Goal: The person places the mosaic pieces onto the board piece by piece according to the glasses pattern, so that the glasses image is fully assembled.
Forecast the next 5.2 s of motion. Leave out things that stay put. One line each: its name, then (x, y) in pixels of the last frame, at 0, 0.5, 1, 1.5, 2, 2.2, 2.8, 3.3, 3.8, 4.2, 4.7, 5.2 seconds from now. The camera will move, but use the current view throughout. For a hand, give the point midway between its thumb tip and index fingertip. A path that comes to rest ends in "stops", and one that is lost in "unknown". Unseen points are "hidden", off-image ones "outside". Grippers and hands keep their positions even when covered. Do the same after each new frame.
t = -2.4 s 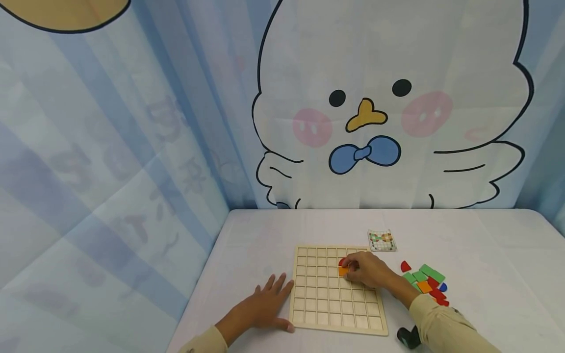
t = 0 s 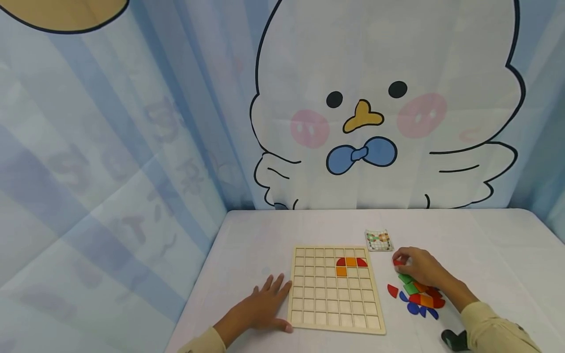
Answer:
red quarter-circle tile: (399, 263) (391, 260) (380, 262) (365, 266) (352, 276) (349, 278) (343, 281) stops
right hand: (394, 265) (387, 263) (375, 264) (363, 266) (352, 277) (349, 279) (344, 282) (344, 281) (345, 282) (344, 281) (350, 280) (384, 277)

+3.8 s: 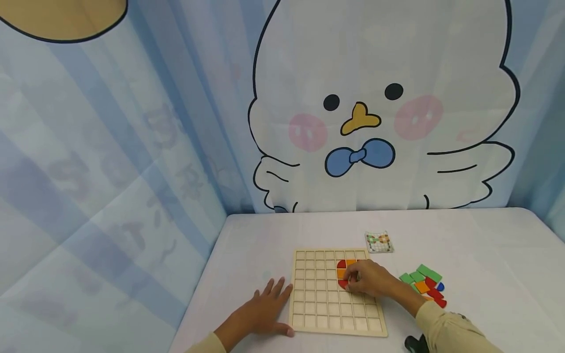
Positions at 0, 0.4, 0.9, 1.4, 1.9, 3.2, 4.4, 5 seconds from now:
orange square tile: (422, 287) (422, 287) (422, 287) (422, 287) (422, 287) (422, 287) (395, 283) (381, 285)
right hand: (346, 284) (345, 283) (350, 282) (384, 279) (415, 288) (418, 287) (393, 283) (381, 285)

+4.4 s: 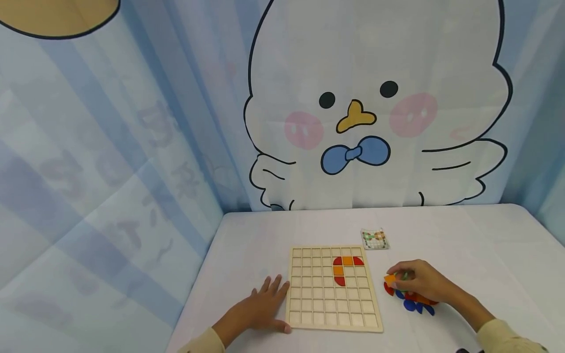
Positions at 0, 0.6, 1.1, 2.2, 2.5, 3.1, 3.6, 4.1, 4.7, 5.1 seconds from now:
orange square tile: (390, 279) (377, 281) (364, 281) (354, 280) stops
right hand: (388, 280) (376, 281) (364, 280) (354, 279) (353, 279) (351, 281) (352, 282) (352, 282) (355, 278) (373, 270)

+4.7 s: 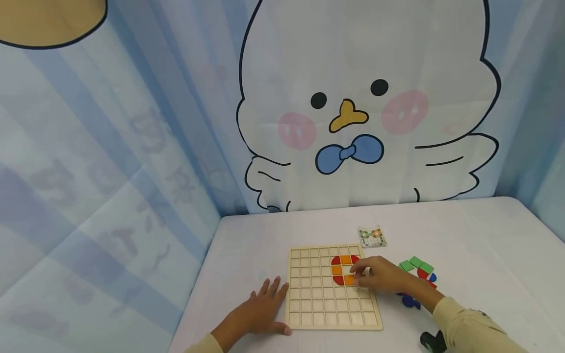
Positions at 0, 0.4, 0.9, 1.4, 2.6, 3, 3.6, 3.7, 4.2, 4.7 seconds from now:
red quarter-circle tile: hidden (388, 285) (387, 285) (387, 283) (383, 280) (375, 275) (367, 274) stops
right hand: (353, 277) (371, 268) (381, 282) (381, 285) (378, 283) (370, 278) (361, 277) stops

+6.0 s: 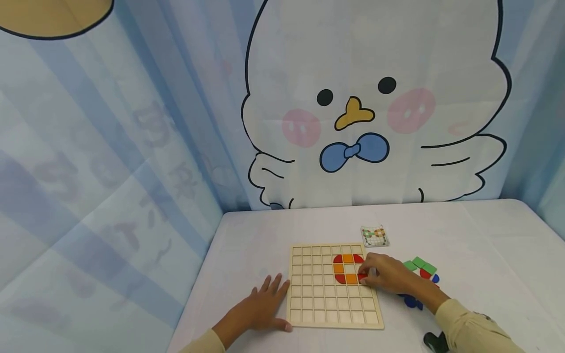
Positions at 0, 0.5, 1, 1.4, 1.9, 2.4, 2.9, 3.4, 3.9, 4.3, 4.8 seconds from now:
orange square tile: hidden hidden hidden hidden (423, 294) (423, 294) (423, 294) (424, 293) (422, 291) (412, 283) (396, 280)
right hand: (359, 278) (360, 279) (359, 279) (359, 275) (382, 268) (415, 289) (420, 294) (419, 293) (416, 291) (405, 284) (392, 280)

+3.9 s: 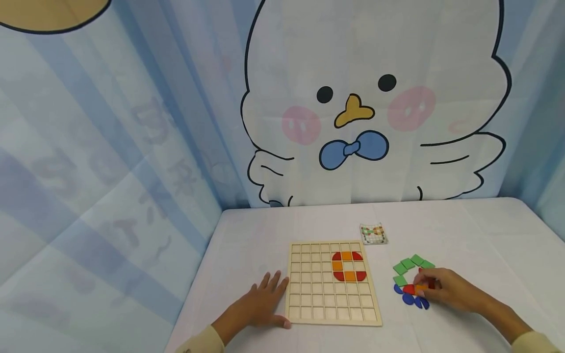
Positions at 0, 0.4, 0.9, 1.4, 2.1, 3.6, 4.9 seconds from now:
orange square tile: (420, 288) (410, 281) (394, 277) (380, 273) (366, 266) (359, 265) (359, 266)
right hand: (414, 289) (403, 281) (390, 278) (379, 272) (365, 266) (360, 265) (396, 263)

